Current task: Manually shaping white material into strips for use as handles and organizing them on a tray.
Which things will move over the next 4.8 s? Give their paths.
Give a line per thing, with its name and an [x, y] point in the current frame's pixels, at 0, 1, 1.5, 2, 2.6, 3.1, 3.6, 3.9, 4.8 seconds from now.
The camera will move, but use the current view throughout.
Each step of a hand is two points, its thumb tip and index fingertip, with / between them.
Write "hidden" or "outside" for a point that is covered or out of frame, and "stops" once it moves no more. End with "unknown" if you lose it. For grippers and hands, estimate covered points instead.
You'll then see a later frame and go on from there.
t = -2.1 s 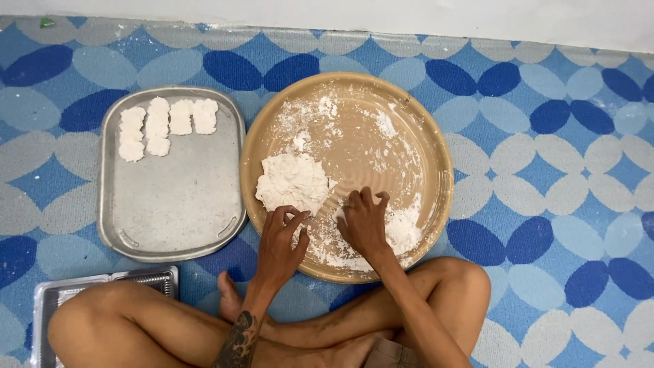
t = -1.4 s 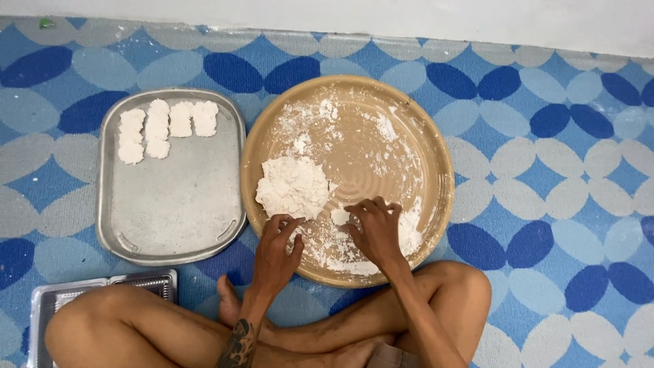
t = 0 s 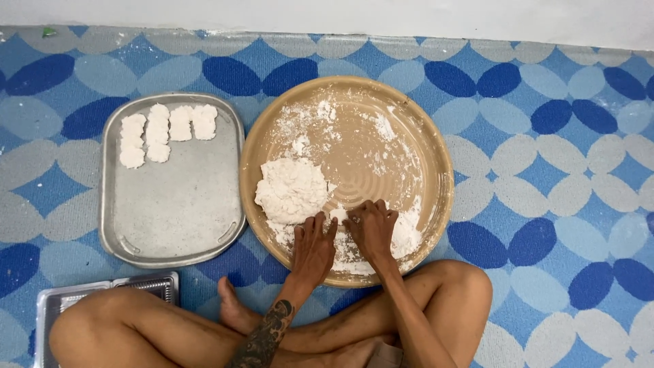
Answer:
left hand: [332, 243]/[335, 220] [326, 244]/[331, 220] [326, 236]/[335, 216] [327, 238]/[334, 218] [327, 235]/[334, 213] [324, 230]/[331, 214] [323, 234]/[330, 217] [325, 234]/[329, 217] [346, 218]/[344, 219]
right hand: [346, 223]/[350, 220] [350, 226]/[343, 218] [354, 240]/[340, 232] [353, 232]/[342, 219] [352, 239]/[339, 228] [350, 239]/[339, 226] [352, 237]/[343, 228] [344, 232]/[342, 226] [348, 223]/[352, 218]

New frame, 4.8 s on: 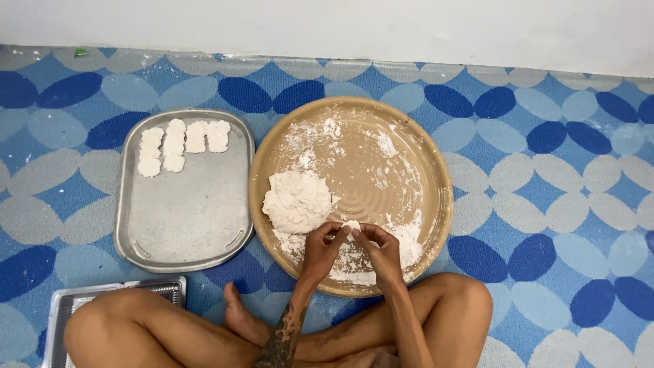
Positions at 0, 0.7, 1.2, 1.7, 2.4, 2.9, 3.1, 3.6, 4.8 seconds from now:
left hand: [349, 230]/[348, 231] [352, 231]/[348, 229] [353, 234]/[348, 227] [354, 236]/[346, 222] [351, 236]/[344, 220] [351, 232]/[340, 215] [353, 234]/[348, 230] [353, 231]/[349, 229] [349, 233]/[346, 218]

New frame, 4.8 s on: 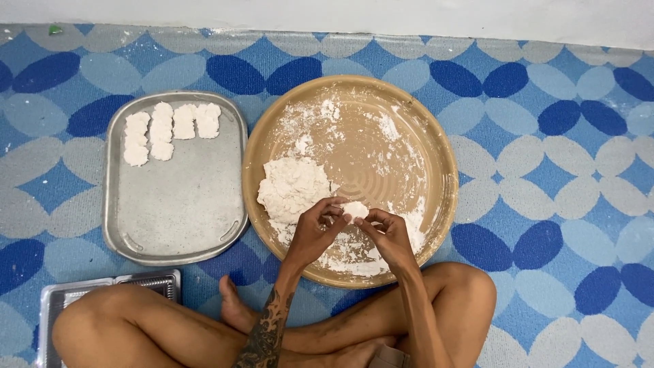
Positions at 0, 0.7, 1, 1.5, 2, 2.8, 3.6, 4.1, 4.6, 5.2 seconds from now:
small white dough piece: [355, 211] [351, 213] [350, 216] [352, 216] [350, 211] [351, 208] [350, 213] [348, 210] [344, 205] [259, 174]
left hand: [348, 221]/[345, 205] [348, 216]/[339, 202] [347, 217]/[338, 201] [346, 217]/[333, 202] [344, 215]/[329, 201] [344, 216]/[325, 204] [348, 216]/[343, 211] [345, 211]/[341, 209] [342, 208]/[337, 206] [260, 184]/[256, 178]
right hand: [356, 222]/[362, 227] [354, 221]/[356, 220] [352, 223]/[354, 221] [352, 222]/[353, 222] [349, 222]/[351, 221] [352, 224]/[356, 228] [356, 220]/[357, 221] [354, 217]/[355, 219] [346, 214]/[349, 214] [261, 184]/[269, 182]

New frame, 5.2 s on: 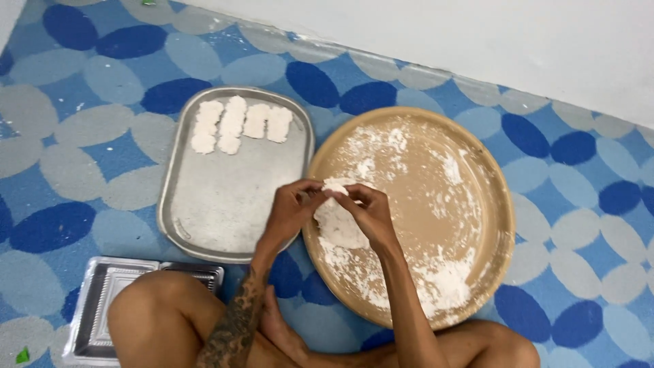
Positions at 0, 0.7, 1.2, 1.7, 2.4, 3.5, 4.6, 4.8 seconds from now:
small white dough piece: [335, 186] [260, 148] stops
small white dough piece: hidden hidden hidden hidden hidden [374, 192] [406, 195] [406, 219]
left hand: [332, 195]/[326, 188] [228, 141]/[227, 130] [233, 144]/[234, 134] [319, 194]/[324, 181] [352, 228]/[355, 195] [351, 229]/[351, 197] [352, 229]/[355, 197] [387, 223]/[389, 207]
right hand: [332, 196]/[337, 194] [264, 151]/[268, 143] [269, 149]/[276, 140] [384, 194]/[379, 178] [366, 203]/[364, 185] [372, 197]/[370, 187] [402, 201]/[407, 186] [403, 229]/[409, 208]

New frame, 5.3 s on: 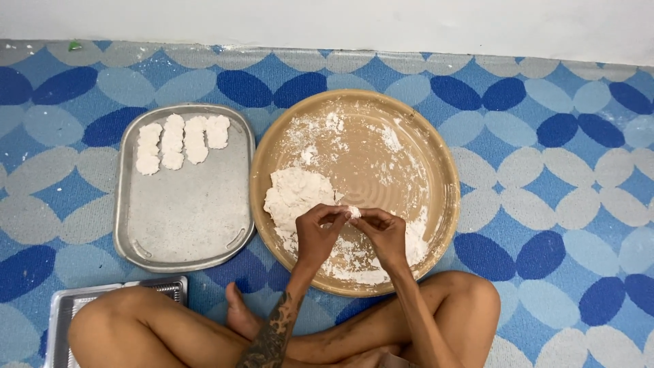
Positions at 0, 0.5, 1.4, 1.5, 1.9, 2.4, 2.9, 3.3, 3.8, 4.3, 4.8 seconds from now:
small white dough piece: [354, 212] [345, 218] [361, 225] stops
left hand: [348, 215]/[345, 210] [349, 223]/[347, 213] [353, 228]/[352, 220] [356, 231]/[354, 222] [353, 221]/[353, 219] [355, 226]/[353, 214] [354, 225]/[357, 221] [354, 227]/[356, 219] [355, 225]/[351, 213] [354, 226]/[352, 222] [359, 230]/[354, 223]
right hand: [350, 223]/[357, 212] [345, 228]/[348, 221] [357, 234]/[358, 226] [359, 235]/[359, 227] [358, 229]/[360, 225] [355, 231]/[359, 224] [356, 228]/[360, 222] [354, 231]/[359, 226] [357, 229]/[359, 226] [358, 227]/[358, 226] [361, 229]/[363, 233]

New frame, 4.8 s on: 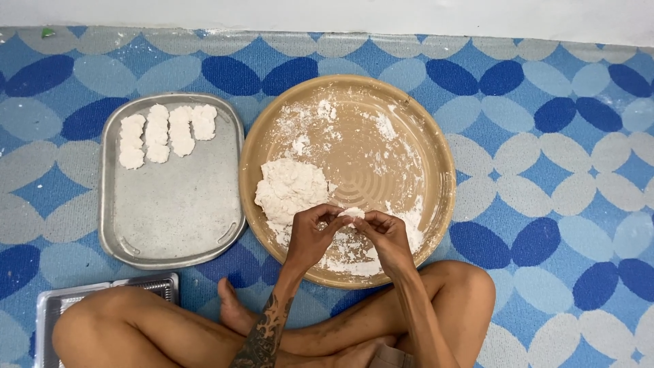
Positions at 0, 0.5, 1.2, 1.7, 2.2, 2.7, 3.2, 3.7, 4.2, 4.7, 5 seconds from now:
left hand: [350, 221]/[345, 214] [346, 219]/[343, 216] [348, 217]/[342, 209] [346, 214]/[337, 204] [348, 213]/[342, 202] [350, 214]/[346, 199] [350, 214]/[348, 204] [353, 213]/[350, 204] [355, 214]/[343, 196] [347, 209]/[338, 193] [348, 210]/[342, 208]
right hand: [352, 220]/[355, 224] [345, 226]/[348, 224] [354, 212]/[355, 211] [356, 214]/[361, 206] [352, 215]/[356, 212] [356, 210]/[362, 206] [353, 212]/[353, 210] [358, 211]/[359, 207] [360, 211]/[362, 204] [351, 217]/[353, 216] [349, 218]/[351, 220]

